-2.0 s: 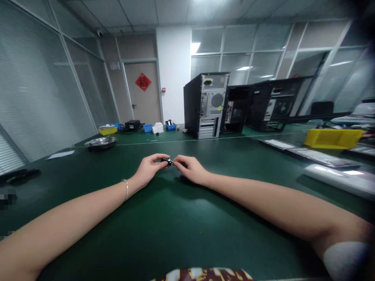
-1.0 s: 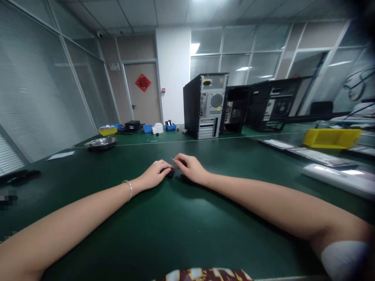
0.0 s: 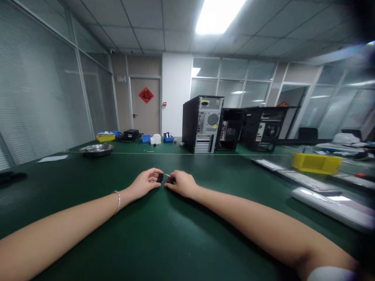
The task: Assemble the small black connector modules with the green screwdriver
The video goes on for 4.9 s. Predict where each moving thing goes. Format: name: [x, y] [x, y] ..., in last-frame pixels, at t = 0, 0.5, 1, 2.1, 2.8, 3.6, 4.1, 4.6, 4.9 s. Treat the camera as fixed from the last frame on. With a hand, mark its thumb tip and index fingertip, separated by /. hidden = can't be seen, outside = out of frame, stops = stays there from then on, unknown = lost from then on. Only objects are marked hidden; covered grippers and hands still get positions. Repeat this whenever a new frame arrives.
left hand: [161, 186]/[163, 175] [162, 186]/[163, 175] [163, 186]/[167, 176] [164, 179]/[166, 171] [165, 181]/[167, 174] [163, 174]/[165, 170] [162, 176]/[165, 173] stops
right hand: [166, 186]/[168, 185] [168, 185]/[169, 182] [165, 183]/[166, 177] [166, 180]/[166, 173] [166, 180]/[166, 174] [168, 179]/[165, 181] stops

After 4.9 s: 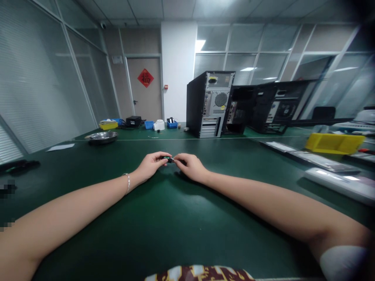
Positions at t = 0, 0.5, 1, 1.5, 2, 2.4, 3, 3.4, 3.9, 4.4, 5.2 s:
small black connector module: [168, 159] [169, 160] [170, 160] [172, 161] [166, 156] [168, 159] [167, 158] [169, 171] [169, 172] hidden hidden
left hand: [170, 160]/[172, 157] [171, 160]/[172, 156] [171, 160]/[172, 155] [172, 164]/[171, 154] [169, 158]/[165, 153] [171, 160]/[171, 158] [170, 158]/[170, 155] [173, 168]/[174, 175] [174, 164]/[170, 167] [173, 174]/[171, 166] [175, 172]/[172, 160]
right hand: [175, 161]/[171, 162] [175, 160]/[172, 163] [174, 161]/[173, 163] [175, 159]/[172, 162] [175, 160]/[172, 162] [175, 162]/[171, 163] [175, 161]/[172, 163] [175, 159]/[173, 163] [177, 167]/[172, 164] [176, 173]/[172, 166] [173, 166]/[172, 153]

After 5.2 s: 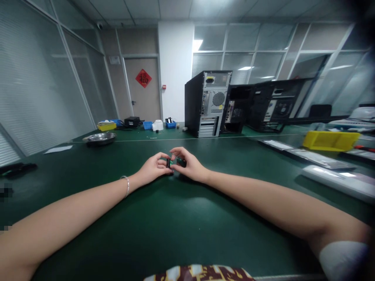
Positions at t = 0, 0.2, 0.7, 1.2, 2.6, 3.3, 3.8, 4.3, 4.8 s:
left hand: [173, 172]/[170, 160] [174, 173]/[171, 161] [174, 167]/[171, 161] [173, 165]/[171, 160] [171, 161]/[171, 157] [169, 160]/[171, 155] [172, 165]/[170, 155] [169, 160]/[164, 157] [169, 160]/[163, 156]
right hand: [172, 166]/[170, 153] [171, 167]/[170, 154] [172, 167]/[169, 158] [173, 164]/[171, 155] [175, 162]/[171, 162] stops

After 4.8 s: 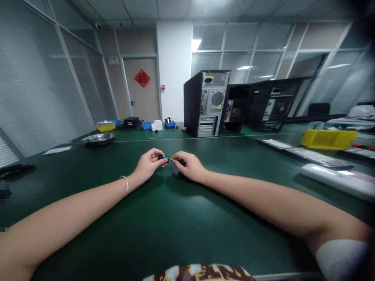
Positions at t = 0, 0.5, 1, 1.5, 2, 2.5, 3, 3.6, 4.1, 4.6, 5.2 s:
small black connector module: [165, 158] [164, 157] [167, 159] [166, 162] [170, 170] hidden hidden hidden hidden hidden hidden
left hand: [168, 160]/[162, 156] [168, 159]/[166, 153] [170, 160]/[169, 157] [168, 161]/[169, 160] [171, 168]/[175, 170] [175, 175]/[169, 170] [173, 174]/[170, 168] stops
right hand: [174, 161]/[171, 162] [174, 162]/[171, 162] [173, 161]/[171, 163] [174, 159]/[172, 162] [173, 160]/[173, 162] [175, 171]/[172, 164] stops

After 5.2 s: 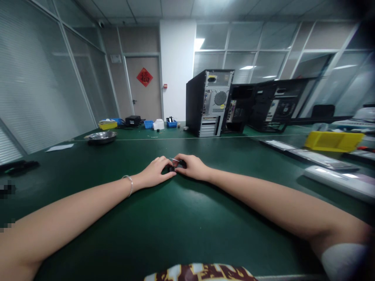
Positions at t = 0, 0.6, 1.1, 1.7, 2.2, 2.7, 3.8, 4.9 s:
small black connector module: hidden [166, 166] [171, 162] stops
left hand: [175, 173]/[174, 169] [174, 172]/[173, 165] [175, 169]/[173, 158] [175, 170]/[173, 159] [174, 164]/[171, 159] [172, 160]/[170, 157] [171, 159]/[174, 158] [171, 159]/[174, 155]
right hand: [177, 170]/[173, 165] [176, 168]/[174, 162] [175, 163]/[175, 156] [175, 164]/[173, 157] [173, 165]/[170, 159] [175, 161]/[173, 155] [176, 161]/[174, 165] [174, 158]/[172, 162]

